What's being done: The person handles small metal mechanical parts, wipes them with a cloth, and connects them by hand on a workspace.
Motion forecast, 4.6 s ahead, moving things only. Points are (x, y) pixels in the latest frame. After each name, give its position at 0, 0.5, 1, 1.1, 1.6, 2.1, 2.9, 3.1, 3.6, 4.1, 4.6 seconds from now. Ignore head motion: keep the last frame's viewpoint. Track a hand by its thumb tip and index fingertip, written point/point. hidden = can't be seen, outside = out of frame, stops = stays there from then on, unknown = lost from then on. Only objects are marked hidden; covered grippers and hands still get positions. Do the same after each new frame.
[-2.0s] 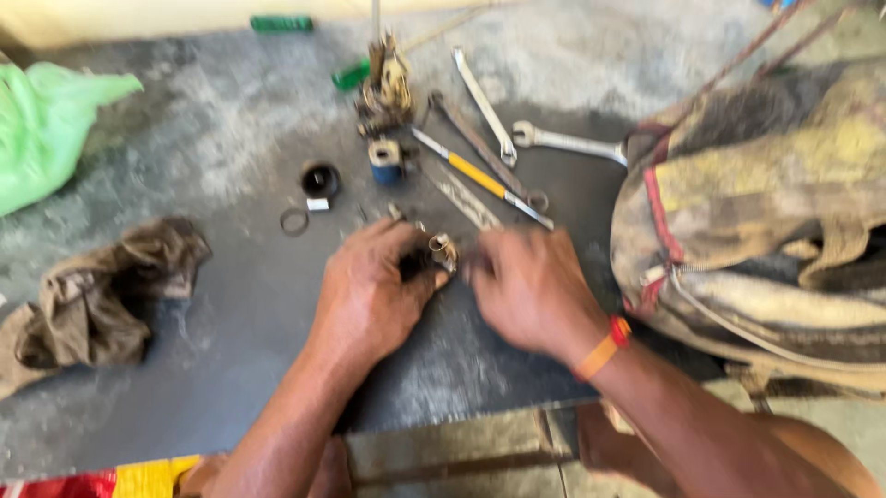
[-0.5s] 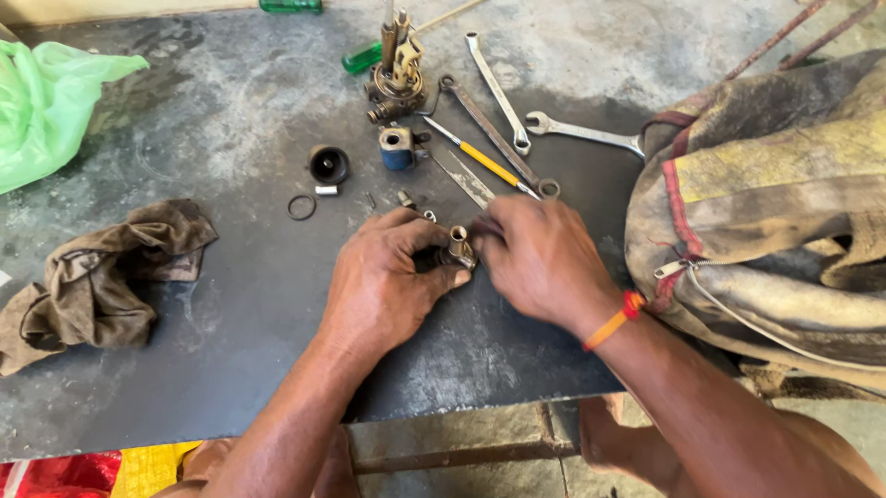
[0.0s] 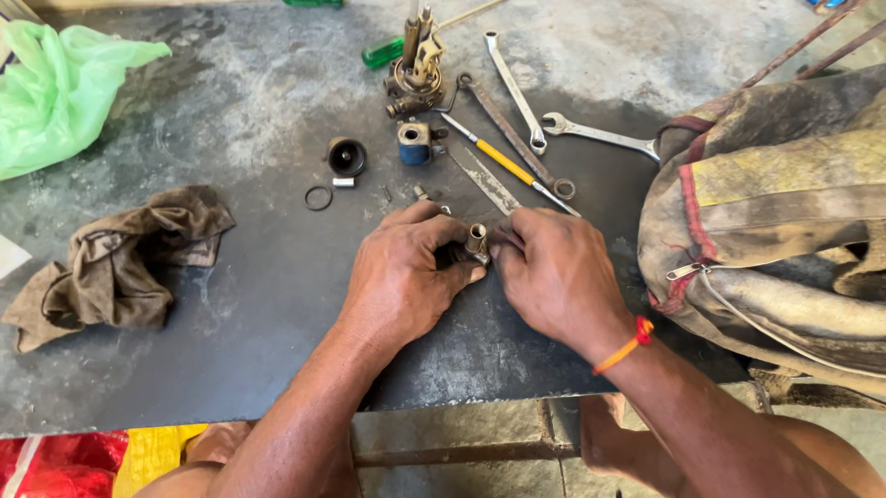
brass flanged valve stem: (476, 245) (485, 247) (473, 249) (463, 250) (492, 247) (491, 247) (472, 247) (465, 242) (470, 242) (471, 247) (468, 266)
folded reddish emery cloth: (503, 239) (487, 219) (498, 237) (495, 232) (524, 231) (505, 239) (495, 223) (498, 258) (490, 252) (531, 240) (548, 224)
left hand: (478, 274)/(467, 238) (476, 281)/(468, 240) (475, 280)/(467, 241) (468, 280)/(461, 243) (481, 287)/(464, 223) (483, 285)/(466, 240) (482, 278)/(469, 241) (477, 273)/(465, 242) (474, 270)/(463, 234) (455, 268)/(455, 235) (435, 278)/(455, 224)
right hand: (492, 237)/(504, 238) (501, 226)/(502, 229) (486, 230)/(488, 222) (487, 245)/(486, 238) (524, 215)/(512, 221) (503, 226)/(502, 230) (498, 232)/(488, 235) (492, 240)/(481, 249) (487, 257)/(488, 253) (526, 237)/(512, 224) (530, 232)/(523, 220)

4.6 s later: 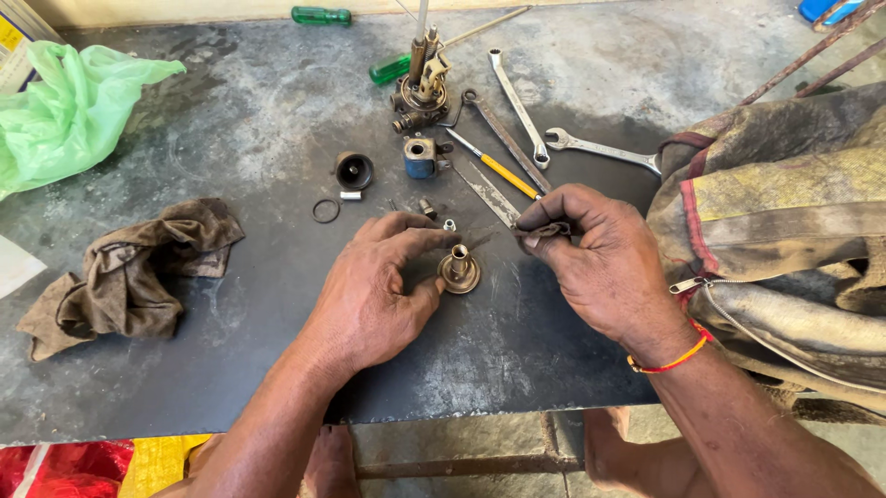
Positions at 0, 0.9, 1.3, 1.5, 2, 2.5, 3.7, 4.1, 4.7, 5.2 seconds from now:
folded reddish emery cloth: (544, 234) (498, 258) (493, 261) (480, 246) (496, 249) (497, 229) (510, 240) (542, 245) (525, 243) (564, 257)
left hand: (432, 288)/(451, 235) (465, 272)/(464, 249) (475, 265)/(482, 242) (452, 245)/(451, 210) (473, 242)/(476, 233) (451, 226)/(454, 219) (506, 243)/(506, 239) (508, 245)/(502, 253) (506, 246)/(518, 248) (561, 279)/(547, 256)
right hand: (526, 241)/(519, 230) (491, 257)/(488, 223) (497, 262)/(494, 219) (503, 258)/(493, 214) (506, 251)/(500, 213) (533, 208)/(547, 175) (530, 248)/(524, 223) (571, 201)/(567, 196) (538, 274)/(543, 224) (571, 262)/(592, 216)

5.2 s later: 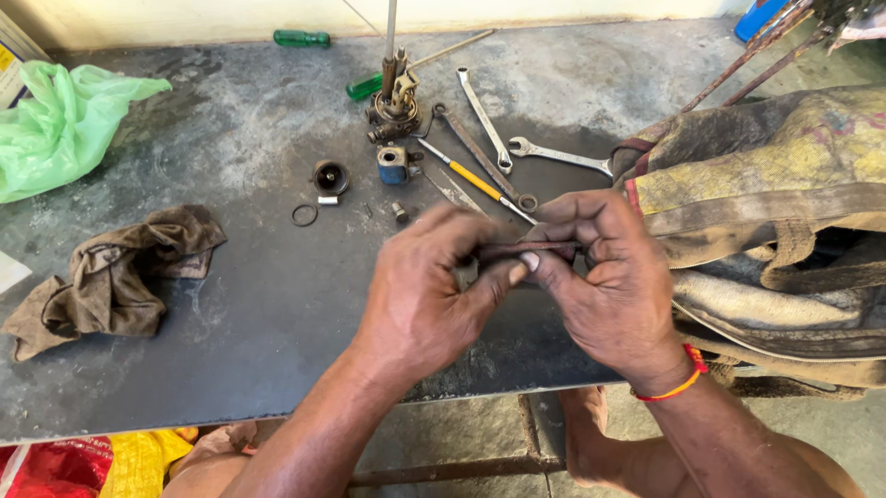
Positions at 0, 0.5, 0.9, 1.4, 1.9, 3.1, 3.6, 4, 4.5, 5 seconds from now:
folded reddish emery cloth: (523, 249) (519, 257) (516, 251) (503, 248) (498, 247) (508, 269) (489, 259) (510, 247) (476, 265) (466, 276)
left hand: (520, 268)/(508, 247) (505, 271)/(499, 255) (515, 269)/(504, 254) (488, 256)/(495, 245) (480, 248)/(495, 237) (489, 253)/(483, 228) (479, 246)/(467, 254) (433, 215)/(421, 207) (437, 286)/(434, 254) (440, 282)/(429, 258)
right hand: (532, 255)/(547, 212) (536, 259)/(542, 242) (534, 254)/(540, 238) (521, 250)/(521, 230) (515, 260)/(520, 230) (516, 253)/(495, 216) (494, 275)/(488, 248) (507, 252)/(504, 236) (472, 254)/(472, 248) (464, 259)/(462, 258)

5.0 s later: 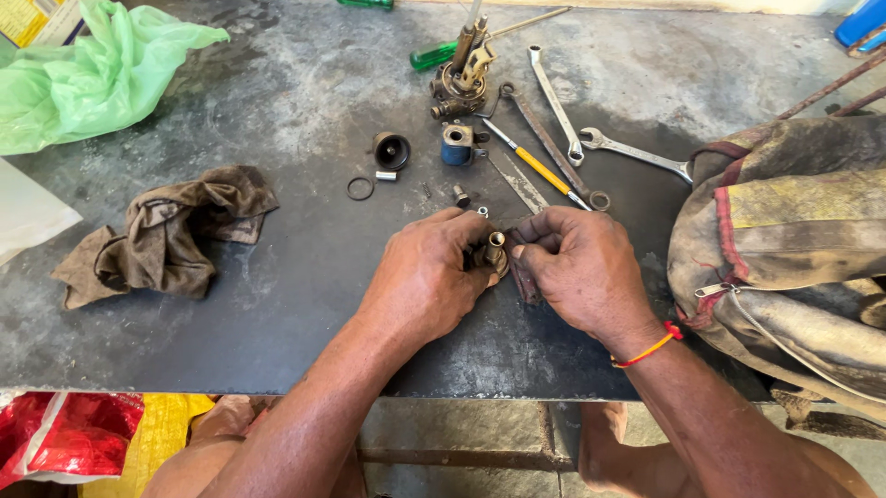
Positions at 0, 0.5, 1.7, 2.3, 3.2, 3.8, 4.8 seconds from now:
folded reddish emery cloth: (522, 267) (522, 264) (514, 251) (529, 247) (515, 240) (524, 244) (524, 257)
right hand: (523, 249)/(519, 247) (518, 243)/(516, 235) (521, 241)/(522, 231) (525, 231)/(516, 227) (522, 241)/(519, 228) (510, 237)/(512, 228) (523, 240)/(523, 241)

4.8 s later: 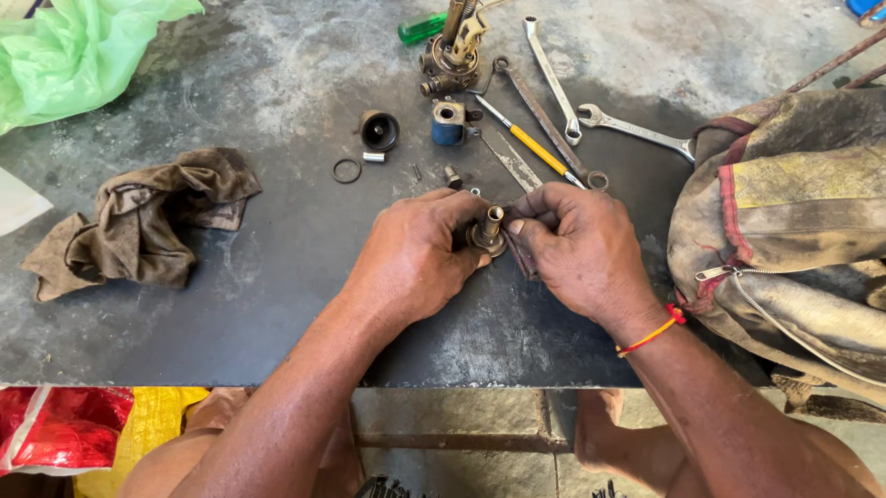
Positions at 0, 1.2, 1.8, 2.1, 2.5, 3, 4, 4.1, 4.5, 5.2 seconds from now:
folded reddish emery cloth: (518, 245) (518, 233) (514, 230) (519, 238) (524, 263) (526, 241) (527, 259) (528, 239) (515, 241) (517, 238)
left hand: (492, 252)/(488, 220) (494, 246)/(487, 220) (491, 243)/(482, 222) (494, 249)/(481, 226) (495, 251)/(476, 225) (500, 268)/(491, 229) (500, 267)/(486, 238) (501, 269)/(496, 234) (499, 267)/(489, 241) (501, 264)/(480, 243)
right hand: (517, 227)/(517, 228) (519, 225)/(526, 216) (512, 223)/(519, 221) (514, 221)/(520, 217) (524, 239)/(524, 245) (524, 216)/(526, 211) (527, 236)/(541, 244) (531, 226)/(540, 237) (517, 221)/(522, 218) (513, 217)/(521, 216)

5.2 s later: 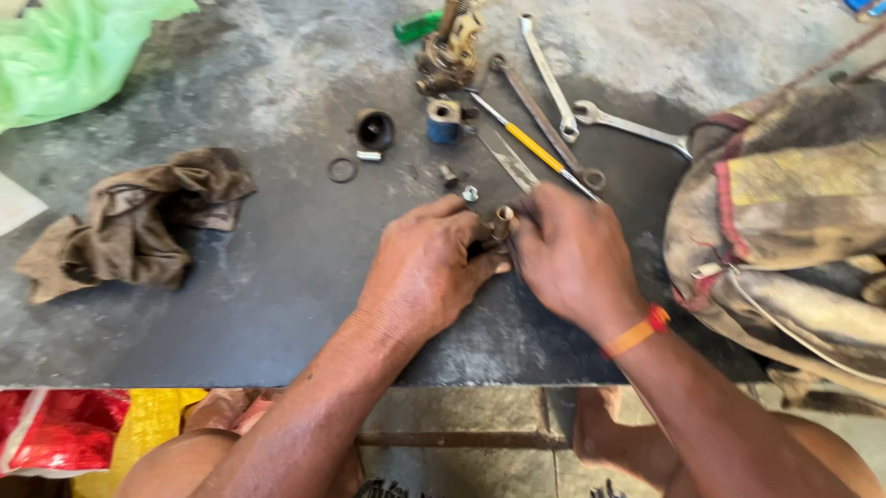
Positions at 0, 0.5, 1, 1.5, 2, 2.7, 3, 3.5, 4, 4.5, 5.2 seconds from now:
brass flanged valve stem: (500, 230) (499, 229) (498, 233) (497, 233) (500, 239) (497, 249) (496, 249) (499, 240) stops
folded reddish emery cloth: (515, 238) (515, 213) (513, 232) (510, 258) (513, 251) (555, 243) (530, 247) (514, 253) (513, 269) (510, 241) (511, 268)
left hand: (499, 264)/(478, 242) (499, 267)/(480, 230) (499, 272)/(487, 236) (495, 272)/(481, 234) (500, 278)/(485, 240) (493, 286)/(500, 218) (490, 283)/(488, 238) (497, 277)/(489, 236) (496, 270)/(487, 234) stops
right hand: (510, 217)/(518, 215) (520, 206)/(520, 201) (517, 223)/(524, 217) (514, 234)/(524, 231) (519, 222)/(534, 217) (556, 221)/(559, 227) (533, 227)/(539, 227) (517, 229)/(525, 220) (513, 234)/(523, 222) (515, 226)/(524, 208) (507, 229)/(516, 217)

